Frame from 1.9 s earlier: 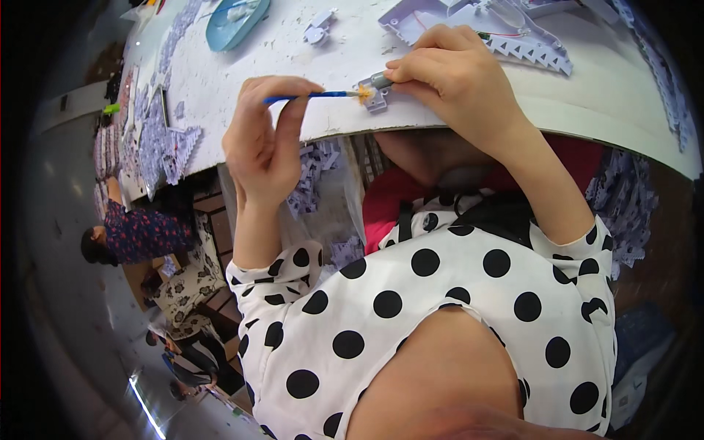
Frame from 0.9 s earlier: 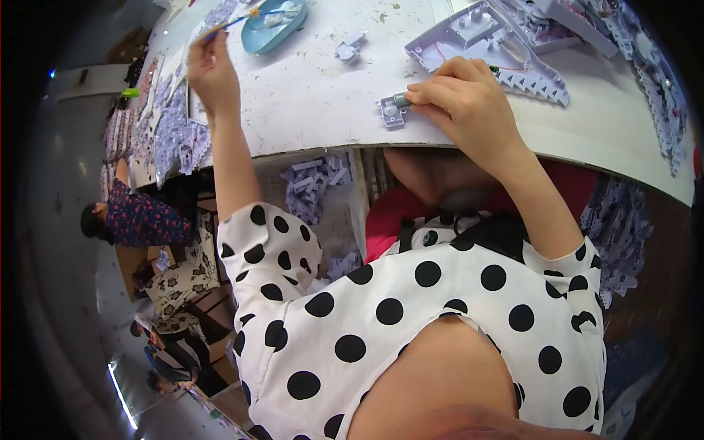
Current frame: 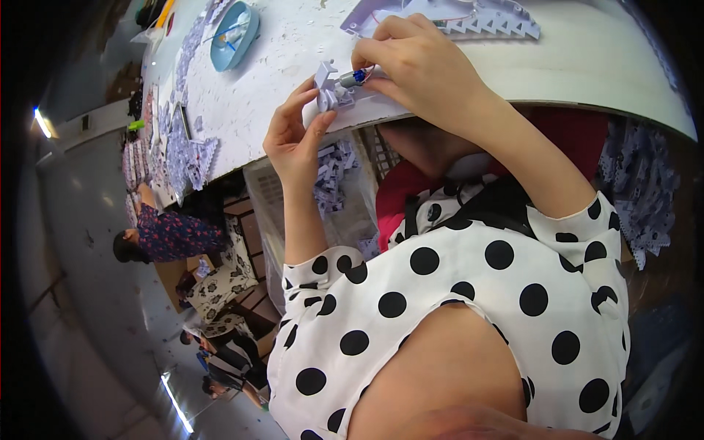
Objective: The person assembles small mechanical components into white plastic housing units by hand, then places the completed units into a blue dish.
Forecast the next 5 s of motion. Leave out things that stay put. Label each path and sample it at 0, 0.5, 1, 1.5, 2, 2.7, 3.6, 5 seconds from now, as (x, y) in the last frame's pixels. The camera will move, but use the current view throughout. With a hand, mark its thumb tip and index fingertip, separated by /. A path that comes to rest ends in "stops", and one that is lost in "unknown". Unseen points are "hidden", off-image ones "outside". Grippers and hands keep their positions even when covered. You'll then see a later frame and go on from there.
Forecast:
small gearbox base with motor: (344, 88) (343, 88) (344, 89) (353, 92) (338, 81) outside hidden hidden
small white gearbox cover: (326, 84) (336, 85) (341, 87) (340, 81) (324, 82) outside hidden hidden
white toothed housing with wires: (440, 15) (440, 15) (440, 15) (440, 15) (440, 15) (440, 15) (417, 4) outside
left hand: (333, 114)/(314, 91) (327, 113)/(313, 92) (329, 119)/(318, 97) (355, 111)/(346, 89) (339, 90)/(328, 71) (393, 6)/outside (319, 69)/(299, 52) (331, 74)/(317, 57)
right hand: (373, 79)/(365, 66) (372, 73)/(379, 72) (375, 76)/(371, 72) (385, 83)/(376, 64) (364, 74)/(347, 61) outside (466, 48)/(461, 14) outside

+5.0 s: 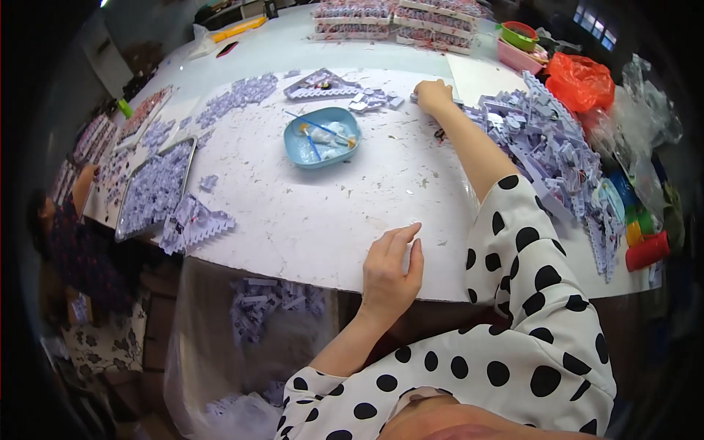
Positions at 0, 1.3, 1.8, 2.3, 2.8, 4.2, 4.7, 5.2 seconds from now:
small white gearbox cover: (416, 97) (373, 145) stops
small white gearbox base: hidden (206, 138) (224, 143) (245, 148) (382, 229) (407, 229) stops
white toothed housing with speaker: (322, 86) (322, 86) (322, 86) (322, 86) (322, 86) (315, 89) (351, 80) (462, 238)
left hand: (413, 244)/(416, 226) (189, 135)/(194, 123) (209, 148)/(211, 143) (241, 155)/(241, 139) (361, 246)/(371, 210) (296, 107)/(294, 81) (327, 103)/(312, 73) (449, 275)/(435, 232)
right hand: (422, 98)/(419, 96) (439, 314)/(421, 273) (439, 317)/(423, 279) (440, 311)/(424, 274) (428, 312)/(419, 274) (429, 319)/(414, 283) (429, 319)/(425, 287) (467, 316)/(471, 302)

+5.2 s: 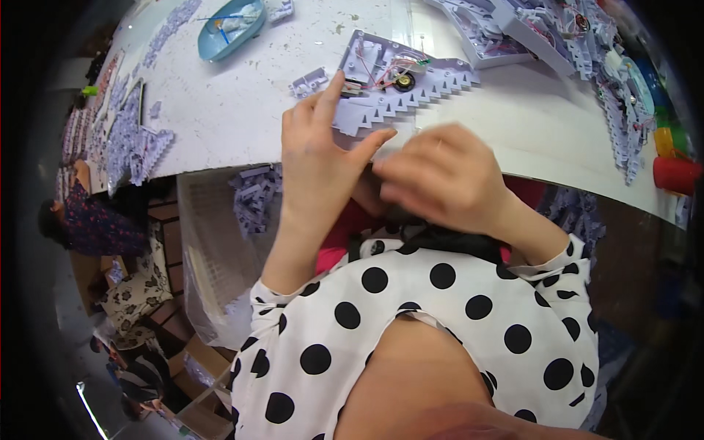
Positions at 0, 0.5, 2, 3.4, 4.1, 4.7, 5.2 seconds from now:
small white gearbox base: (309, 84) (309, 84) (309, 84) (294, 69) (298, 71) (301, 71) (293, 77)
white toothed housing with speaker: (394, 84) (354, 89) stops
small grey motor: (352, 87) (358, 79) (318, 118) (297, 57) (303, 60) (306, 61) (298, 65)
left hand: (381, 131)/(343, 79) (349, 82)/(346, 64) (301, 105)/(317, 108) (296, 82)/(280, 49) (199, 40)/(198, 35) (206, 10)/(204, 12) (223, 38)/(225, 39)
right hand: (397, 186)/(392, 166) (380, 70)/(377, 54) (333, 129)/(321, 99) (305, 55)/(298, 45) (317, 48)/(308, 46) (320, 53)/(316, 51) (318, 51)/(305, 58)

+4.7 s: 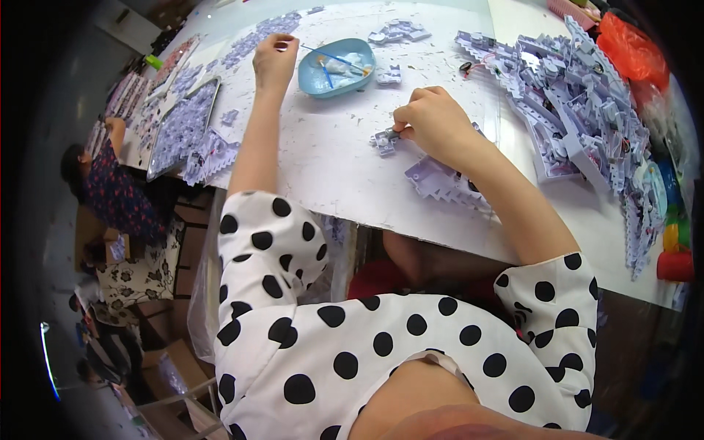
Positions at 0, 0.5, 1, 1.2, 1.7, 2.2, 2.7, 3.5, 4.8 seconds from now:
blue-handled brush: (327, 74) (321, 84) (311, 73) (299, 60) (316, 102) (330, 113) (361, 120) (357, 119) (319, 98)
small white gearbox cover: (388, 76) (388, 76) (388, 76) (388, 76) (388, 76) (388, 76) (388, 76) (388, 76) (352, 142)
left hand: (299, 43)/(295, 44) (313, 80)/(315, 82) (303, 69)/(300, 65) (288, 57)/(283, 52) (288, 97)/(286, 93) (305, 103)/(306, 97) (350, 118)/(347, 107) (350, 120)/(348, 110) (348, 135)/(349, 118)

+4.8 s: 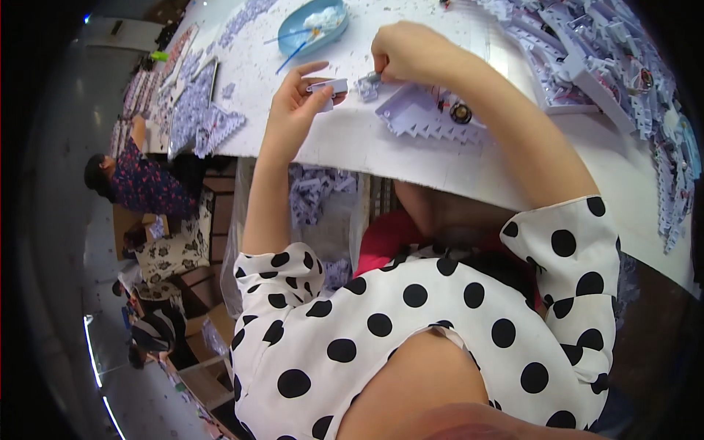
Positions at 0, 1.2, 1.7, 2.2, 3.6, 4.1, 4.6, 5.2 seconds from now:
small white gearbox cover: (329, 91) (352, 86) (352, 90) (360, 88) (360, 75) (355, 71) hidden hidden
small white gearbox base: (367, 88) (360, 89) (358, 92) (365, 93) (367, 77) (362, 74) hidden hidden
white toothed housing with speaker: (429, 114) (429, 114) (429, 114) (429, 114) (429, 114) (429, 114) (452, 107) (412, 94)
left hand: (326, 85)/(329, 69) (350, 106)/(344, 78) (347, 110)/(343, 82) (358, 112)/(356, 81) (361, 86)/(361, 70) (356, 80)/(352, 68) (415, 119)/(417, 88) (402, 137)/(385, 82)
right hand: (393, 74)/(386, 70) (383, 75)/(377, 66) (379, 72)/(371, 61) (393, 86)/(381, 77) (386, 72)/(382, 65) (378, 69)/(374, 65) (479, 105)/(473, 69) (597, 113)/(609, 85)

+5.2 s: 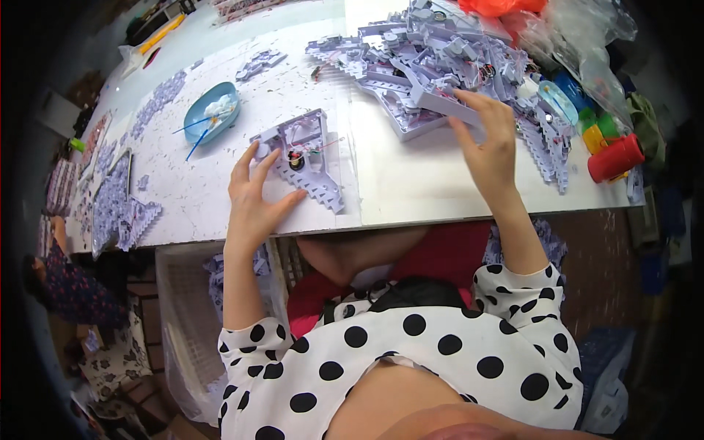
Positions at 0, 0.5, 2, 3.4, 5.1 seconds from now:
white toothed housing with wires: (339, 56) (349, 53) (278, 144) (224, 179) (145, 215)
white toothed housing with speaker: (303, 157) (306, 146) (265, 172) (206, 229) (211, 283)
left hand: (300, 196)/(279, 151) (283, 156)/(277, 115) (260, 135)/(250, 116) (220, 229)/(199, 198) (223, 290)/(209, 290)
right hand: (453, 120)/(456, 93) (363, 66)/(363, 62) (322, 161)/(330, 165) (270, 191)/(263, 171) (180, 239)/(159, 246)

